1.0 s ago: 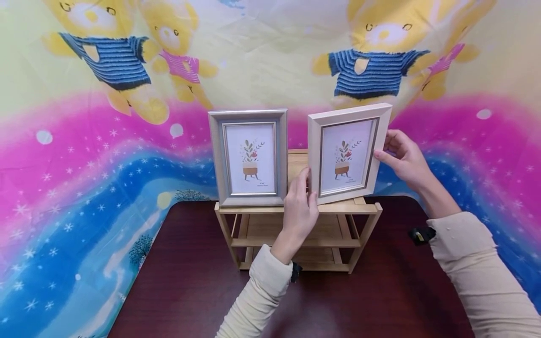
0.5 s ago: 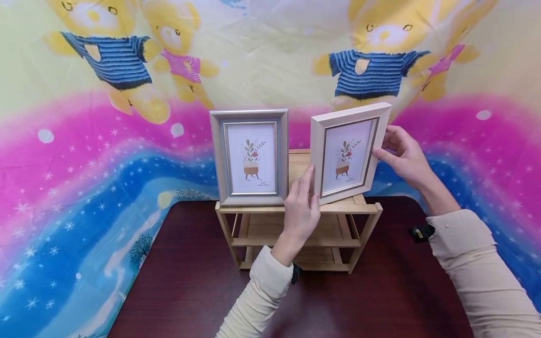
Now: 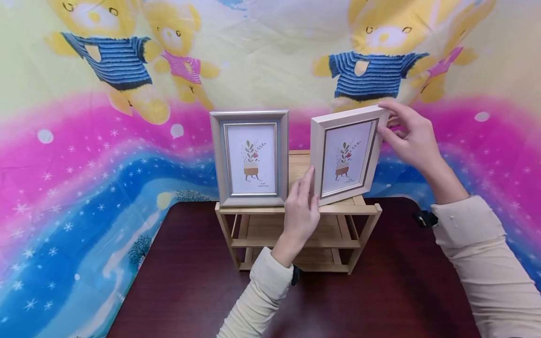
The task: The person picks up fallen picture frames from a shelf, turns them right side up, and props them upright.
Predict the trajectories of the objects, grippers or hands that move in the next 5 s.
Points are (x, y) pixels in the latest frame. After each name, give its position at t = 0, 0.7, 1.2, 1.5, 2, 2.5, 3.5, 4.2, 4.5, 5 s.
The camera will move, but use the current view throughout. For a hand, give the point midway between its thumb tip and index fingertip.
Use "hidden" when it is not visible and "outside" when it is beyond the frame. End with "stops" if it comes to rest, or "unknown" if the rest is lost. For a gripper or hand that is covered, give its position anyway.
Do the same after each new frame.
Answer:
left hand: (319, 180) (322, 182) (325, 177) (329, 164) (335, 168) (339, 169) (337, 173) (328, 175) (324, 177) (323, 177)
right hand: (383, 114) (363, 120) (359, 121) (360, 120) (354, 120) (352, 128) (350, 133) (346, 133) (338, 134) (337, 138)

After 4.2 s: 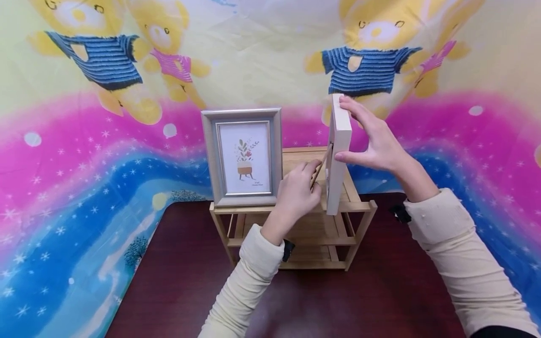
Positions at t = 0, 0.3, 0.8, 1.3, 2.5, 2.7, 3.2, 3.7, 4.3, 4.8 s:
left hand: (322, 173) (318, 174) (317, 175) (317, 173) (333, 179) (333, 179) (333, 178) (329, 179) (321, 177) (314, 174)
right hand: (339, 130) (331, 131) (331, 135) (327, 135) (326, 123) (331, 112) (333, 107) (342, 107) (348, 108) (355, 108)

